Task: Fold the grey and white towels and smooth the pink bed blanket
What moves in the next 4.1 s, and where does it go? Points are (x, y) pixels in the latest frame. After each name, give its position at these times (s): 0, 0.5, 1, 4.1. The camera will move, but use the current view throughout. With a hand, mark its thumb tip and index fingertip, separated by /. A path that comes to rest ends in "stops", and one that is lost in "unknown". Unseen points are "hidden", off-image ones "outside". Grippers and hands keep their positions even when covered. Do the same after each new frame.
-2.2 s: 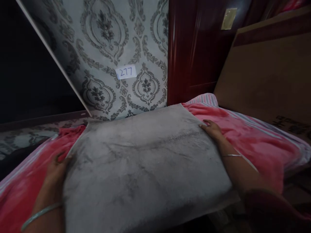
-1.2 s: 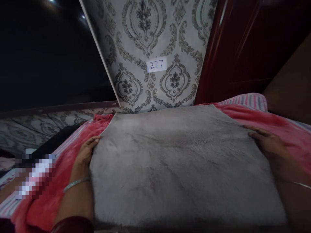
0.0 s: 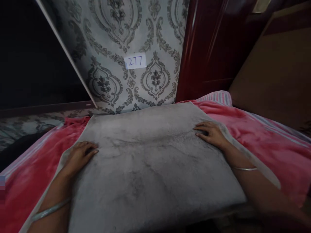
left hand: (98, 151)/(96, 150) (90, 146)/(88, 147) (91, 147)/(89, 148) (87, 150)/(86, 150)
right hand: (196, 133)/(192, 131) (199, 127)/(196, 129) stops

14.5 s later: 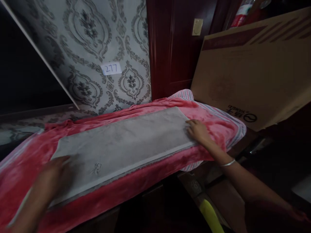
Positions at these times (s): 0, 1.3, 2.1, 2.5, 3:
grey towel: (129, 146) (130, 136) (130, 136) (135, 132) (136, 132)
right hand: (186, 128)/(185, 122) (172, 105)/(171, 106) (174, 110)/(172, 105) (184, 116)/(183, 110) (187, 121)/(190, 120)

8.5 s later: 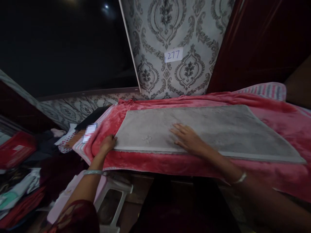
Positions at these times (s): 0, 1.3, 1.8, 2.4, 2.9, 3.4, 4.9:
grey towel: (194, 129) hidden (188, 127) (188, 129) (187, 128) (179, 125) (179, 125)
right hand: (174, 141)/(169, 131) (135, 152)/(129, 142) (135, 150)/(129, 142) (136, 150)/(129, 142) (136, 149)/(129, 142) (158, 135)/(155, 127) (222, 107)/(223, 103)

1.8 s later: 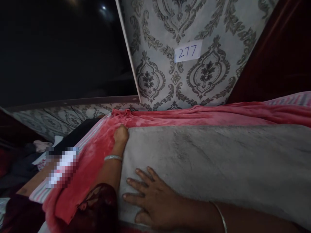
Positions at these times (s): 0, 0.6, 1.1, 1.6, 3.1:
grey towel: (228, 172) (225, 173) (221, 168) (211, 168) (211, 168)
left hand: (125, 129)/(124, 129) (123, 127)/(122, 128) (122, 127)/(122, 127) (135, 149)/(133, 138) (196, 152)/(195, 138)
right hand: (132, 227)/(122, 199) (134, 220)/(123, 199) (135, 216)/(123, 197) (173, 185)/(166, 165) (267, 129)/(263, 120)

